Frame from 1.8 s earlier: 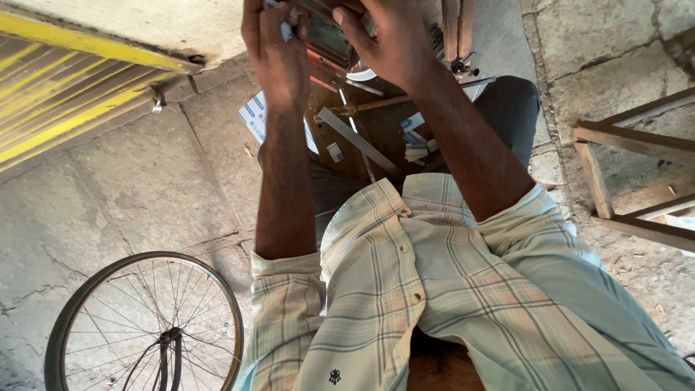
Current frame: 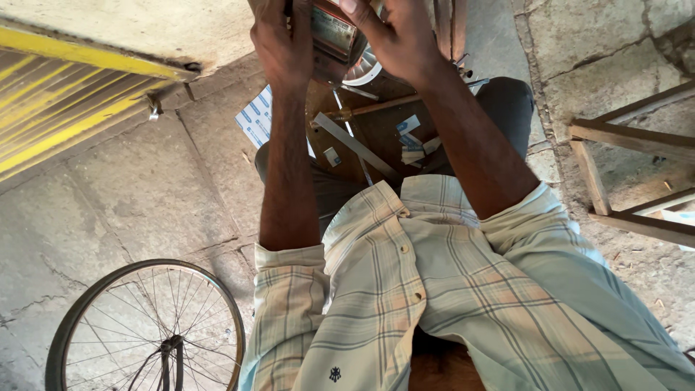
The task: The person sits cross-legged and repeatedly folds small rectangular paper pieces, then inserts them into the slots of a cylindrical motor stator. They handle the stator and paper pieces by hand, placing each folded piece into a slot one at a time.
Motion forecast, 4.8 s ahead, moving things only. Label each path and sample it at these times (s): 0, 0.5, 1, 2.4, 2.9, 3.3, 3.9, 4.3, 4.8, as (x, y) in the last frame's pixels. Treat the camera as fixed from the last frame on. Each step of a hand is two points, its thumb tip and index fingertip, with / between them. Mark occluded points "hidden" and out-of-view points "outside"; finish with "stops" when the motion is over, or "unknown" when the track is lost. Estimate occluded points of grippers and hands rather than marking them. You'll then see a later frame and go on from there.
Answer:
cylindrical motor stator: (335, 38) (332, 39) (348, 35) (351, 41) (351, 41) (351, 41) (356, 31) stops
small stack of bluish paper pieces: (289, 22) hidden hidden (324, 13) (315, 11) (317, 12) hidden hidden hidden
small rectangular paper piece: hidden hidden hidden (369, 5) (361, 6) outside (373, 36) hidden hidden
left hand: outside/(298, 1) outside/(299, 17) outside outside/(346, 2) outside (346, 2)/(351, 1) outside outside/(319, 5) outside/(320, 0)
right hand: (351, 10)/(345, 4) outside/(371, 15) unknown

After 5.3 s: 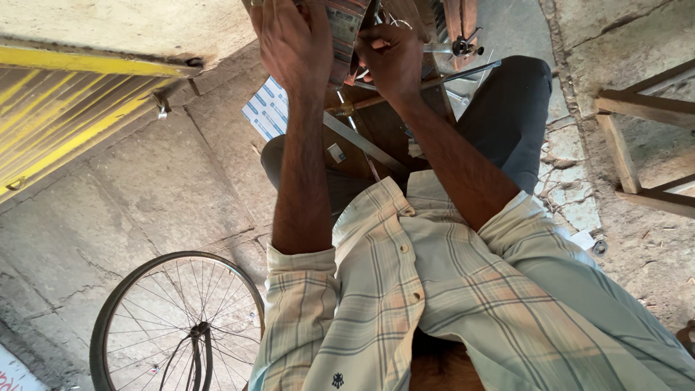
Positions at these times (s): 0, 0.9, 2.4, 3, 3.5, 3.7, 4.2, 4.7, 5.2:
cylindrical motor stator: (344, 35) (340, 32) (343, 34) (340, 29) (322, 47) (312, 56) stops
left hand: outside/(303, 4) outside/(299, 7) outside/(297, 0) outside (272, 1)/outside outside (289, 4)/outside outside/(292, 2) outside
right hand: (359, 41)/(359, 35) (359, 49)/(369, 34) (359, 42)/(357, 35) (380, 33)/(364, 17) unknown

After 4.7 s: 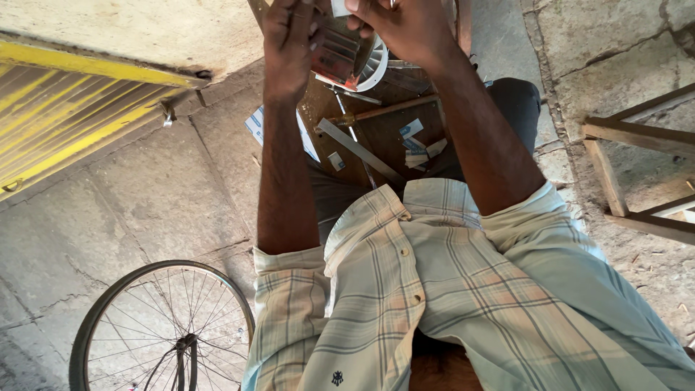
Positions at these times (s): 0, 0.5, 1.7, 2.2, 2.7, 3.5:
cylindrical motor stator: (339, 50) (339, 50) (353, 36) (367, 24) stops
small stack of bluish paper pieces: (301, 18) (302, 18) (302, 13) (339, 17) stops
small rectangular paper piece: (340, 7) (342, 10) hidden (392, 51) (387, 51) (390, 46)
left hand: outside/(318, 9) (327, 6)/(331, 5) outside/(328, 1) (350, 1)/(343, 5) (352, 4)/(345, 15) (351, 6)/(343, 16)
right hand: (355, 3)/(359, 11) (353, 22)/(353, 13) (392, 7)/(399, 17) (372, 39)/(374, 30) (371, 43)/(372, 35) (367, 47)/(379, 35)

